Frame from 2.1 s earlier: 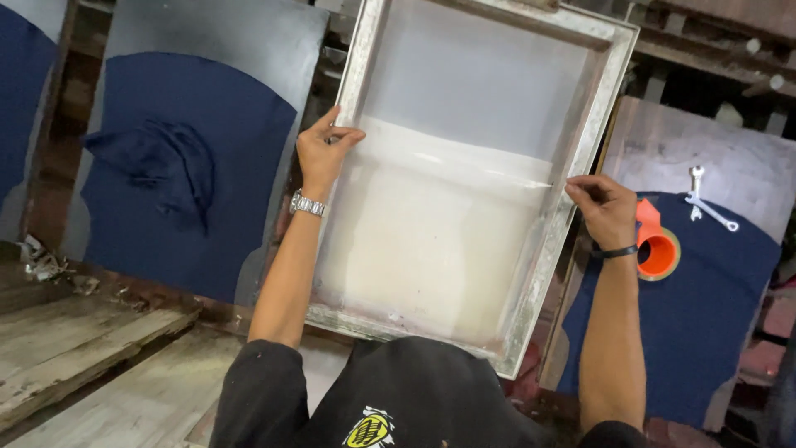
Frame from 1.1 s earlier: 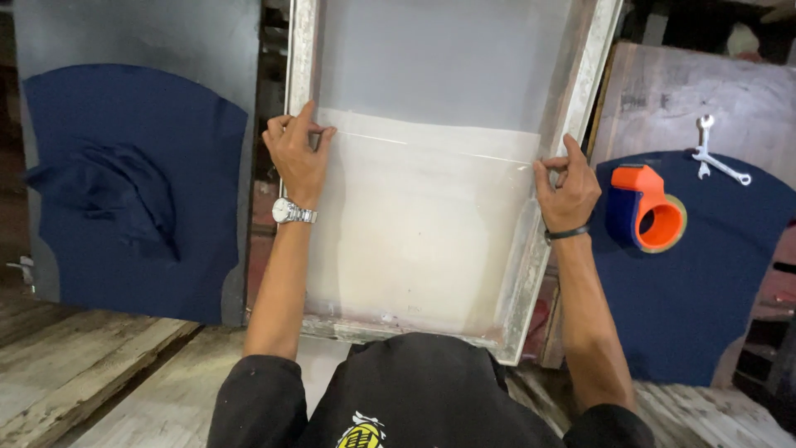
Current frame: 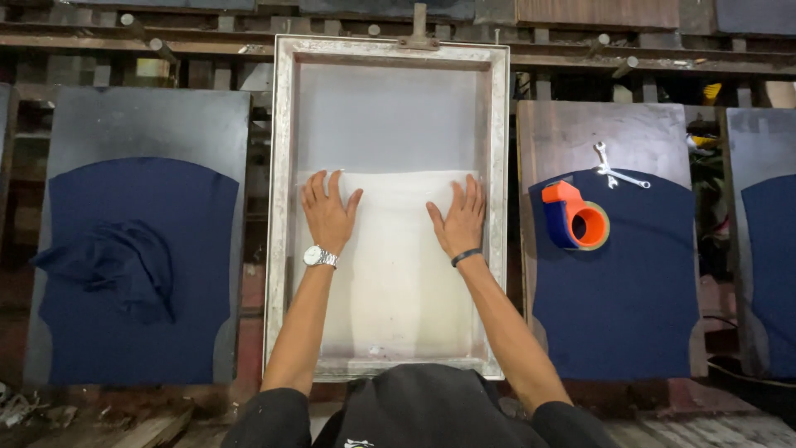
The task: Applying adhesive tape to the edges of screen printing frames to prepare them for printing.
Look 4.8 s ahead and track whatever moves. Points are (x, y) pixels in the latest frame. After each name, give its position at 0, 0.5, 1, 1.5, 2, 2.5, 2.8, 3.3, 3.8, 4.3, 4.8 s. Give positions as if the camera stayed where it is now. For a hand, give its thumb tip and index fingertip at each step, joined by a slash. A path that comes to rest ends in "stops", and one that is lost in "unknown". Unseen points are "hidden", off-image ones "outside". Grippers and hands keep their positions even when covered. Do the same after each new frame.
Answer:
orange and blue tape dispenser: (576, 218) (576, 218) (560, 226) (515, 316) (494, 388) (476, 431) (553, 369) (578, 340) stops
strip of clear tape: hidden hidden hidden hidden (490, 291) (485, 303) (526, 364) (501, 342) (476, 319) (476, 275) (470, 272)
left hand: (362, 189)/(338, 173) (343, 188)/(305, 167) (442, 269)/(429, 241) (515, 292)/(511, 293) (499, 234)/(493, 233) (505, 230)/(479, 235) (531, 435)/(524, 417) outside (469, 287)/(461, 271) (474, 212)/(488, 198) (467, 206)/(468, 200)
right hand: (428, 203)/(453, 184) (496, 203)/(509, 182) (555, 251)/(567, 245) (526, 344)/(533, 332) (472, 425)/(507, 411) outside (534, 381)/(547, 406) (564, 355)/(580, 325) (444, 384)/(445, 380) (472, 360)/(475, 355) (471, 358)/(473, 361)

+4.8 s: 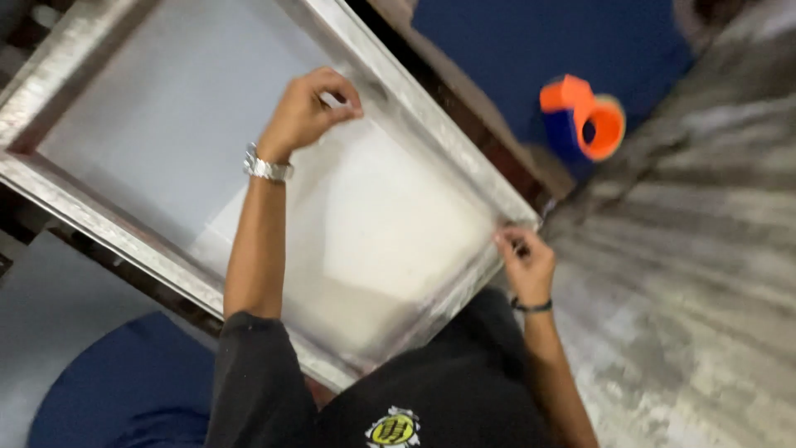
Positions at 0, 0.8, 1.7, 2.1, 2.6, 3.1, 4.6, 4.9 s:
orange and blue tape dispenser: (581, 121) (581, 121) (581, 121) (581, 121) (581, 121) (581, 121) (489, 219) (531, 274)
left hand: (363, 114)/(357, 108) (378, 108)/(364, 82) (377, 100)/(342, 59) (416, 158)/(410, 152) (421, 154)/(422, 144) (494, 214)/(471, 183) (467, 184)/(459, 189) (382, 106)/(377, 108)
right hand: (498, 237)/(502, 236) (500, 228)/(524, 206) (488, 230)/(518, 186) (492, 222)/(512, 183) (490, 223)/(508, 191) (514, 210)/(532, 179) (501, 282)/(522, 246) (548, 320)/(569, 296)

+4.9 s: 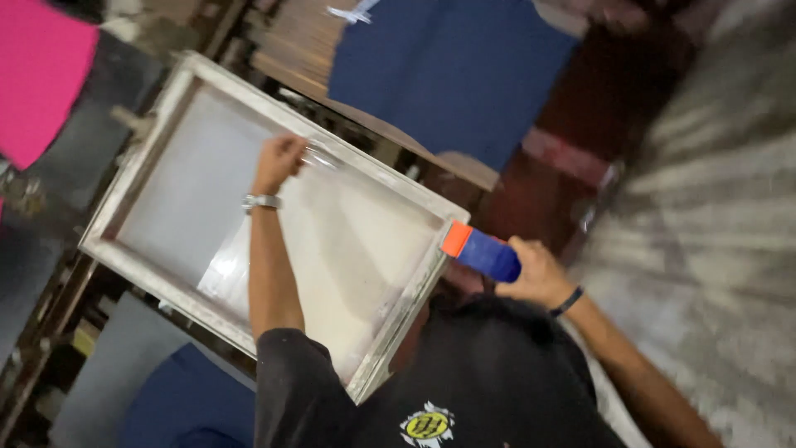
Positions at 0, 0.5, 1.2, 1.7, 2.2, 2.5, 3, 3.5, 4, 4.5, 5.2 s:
orange and blue tape dispenser: (480, 251) (470, 185) (446, 59) stops
strip of clear tape: (373, 194) (341, 201) (408, 194) (366, 381) (318, 404) (284, 376) (275, 332) (270, 322) (258, 324) (261, 324) (281, 323)
left hand: (305, 140)/(307, 144) (247, 238)/(262, 238) (377, 190)/(351, 226) outside outside (345, 441)/(330, 444) (353, 381)/(355, 387) (348, 373)/(332, 403) (337, 371)/(313, 405) (337, 370)/(310, 405) (350, 362)/(328, 419)
right hand: (496, 289)/(511, 260) (475, 208)/(496, 200) (418, 124)/(387, 104) (417, 292)/(399, 290) (319, 308)/(299, 318) (224, 321)/(207, 321) (205, 285)/(194, 293) (217, 284)/(198, 284) (207, 289)/(187, 281) (207, 290)/(190, 282) (212, 291)/(184, 273)

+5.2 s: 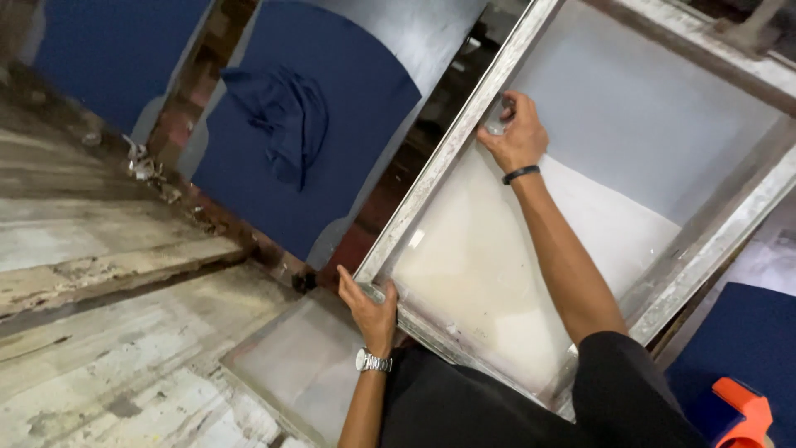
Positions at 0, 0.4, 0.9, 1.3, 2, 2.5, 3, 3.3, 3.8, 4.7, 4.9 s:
orange and blue tape dispenser: (734, 417) (734, 417) (734, 417) (734, 417) (725, 417) (648, 384) (505, 408) (455, 351) (586, 433) (716, 431) (716, 431)
strip of clear tape: (438, 214) (423, 228) (427, 217) (415, 229) hidden hidden hidden hidden hidden hidden hidden
strip of clear tape: hidden hidden hidden hidden hidden hidden hidden hidden (447, 349) outside outside
left hand: (393, 285)/(340, 266) (390, 292)/(340, 273) (370, 294)/(337, 276) (358, 298)/(340, 274) (429, 308)/(409, 263) (444, 327)/(415, 282) (472, 398)/(476, 407) (410, 330)/(412, 335) (370, 285)/(370, 290) outside outside
right hand: (476, 127)/(504, 95) (449, 189)/(450, 179) (398, 284)/(391, 276) (379, 296)/(376, 292) (662, 414)/(714, 437) (623, 429)/(651, 432) outside (460, 410)/(482, 375) outside outside/(703, 429) outside

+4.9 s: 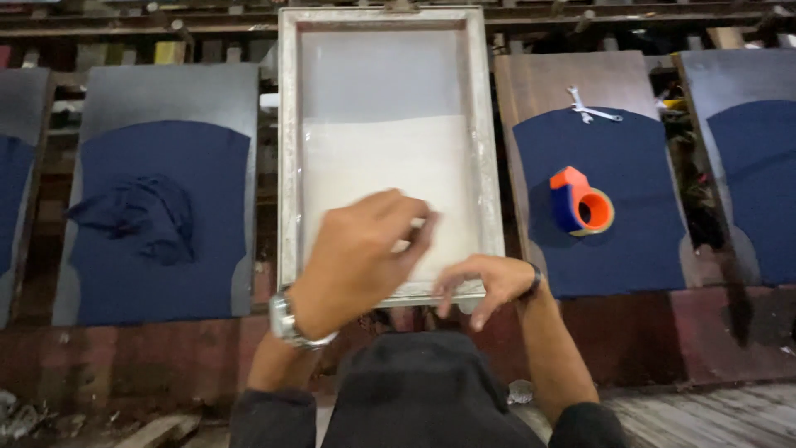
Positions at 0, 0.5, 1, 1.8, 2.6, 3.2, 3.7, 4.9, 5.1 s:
strip of clear tape: (435, 259) (377, 273) (384, 263) (395, 259) (397, 267) (389, 264) stops
left hand: (432, 224)/(428, 223) (304, 270)/(310, 264) (284, 262)/(290, 259) (304, 256)/(304, 267) (307, 268)/(306, 278) (308, 269)/(304, 281) (311, 270)/(303, 284) (341, 265)/(336, 262) (378, 263)/(378, 269)
right hand: (476, 337)/(439, 302) (471, 287)/(462, 280) (492, 266)/(491, 264) (483, 260)/(488, 259) (485, 257)/(486, 253) (475, 266)/(483, 254) (475, 269)/(485, 256) (436, 273)/(439, 270) (393, 270)/(392, 273)

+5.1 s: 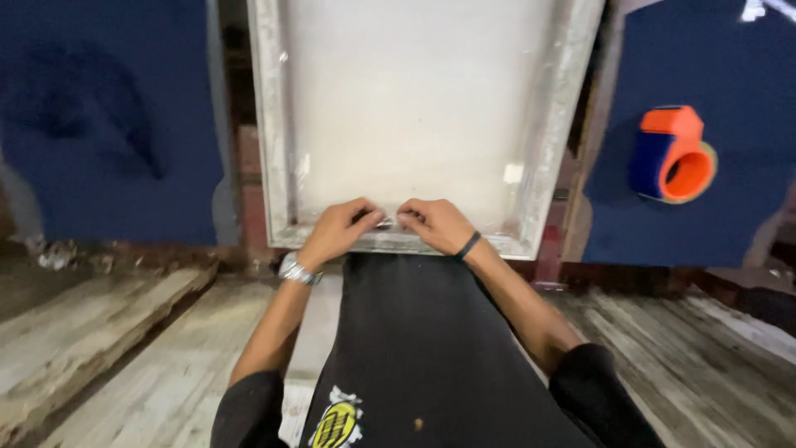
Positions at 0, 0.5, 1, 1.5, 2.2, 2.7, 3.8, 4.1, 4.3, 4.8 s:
orange and blue tape dispenser: (672, 156) (672, 156) (672, 156) (672, 156) (457, 231) (428, 237) (510, 238) (549, 243) (546, 246) (571, 202)
strip of clear tape: hidden hidden hidden hidden hidden hidden (375, 230) (385, 222) (383, 232) (416, 224)
left hand: (381, 214)/(381, 215) (347, 205)/(335, 212) (330, 191)/(316, 208) (334, 205)/(308, 207) (385, 228)/(393, 199) (359, 239)/(369, 247) (290, 229)/(292, 234) (270, 221)/(271, 234) (271, 222)/(274, 224) (304, 264)/(308, 267)
right hand: (399, 215)/(398, 215) (454, 210)/(470, 221) (466, 218)/(482, 221) (600, 147)/(637, 151) (477, 252)/(485, 228) (446, 251)/(448, 234) (531, 271)/(532, 236) (567, 275)/(572, 243) (550, 261)/(569, 244) (563, 222)/(597, 220)

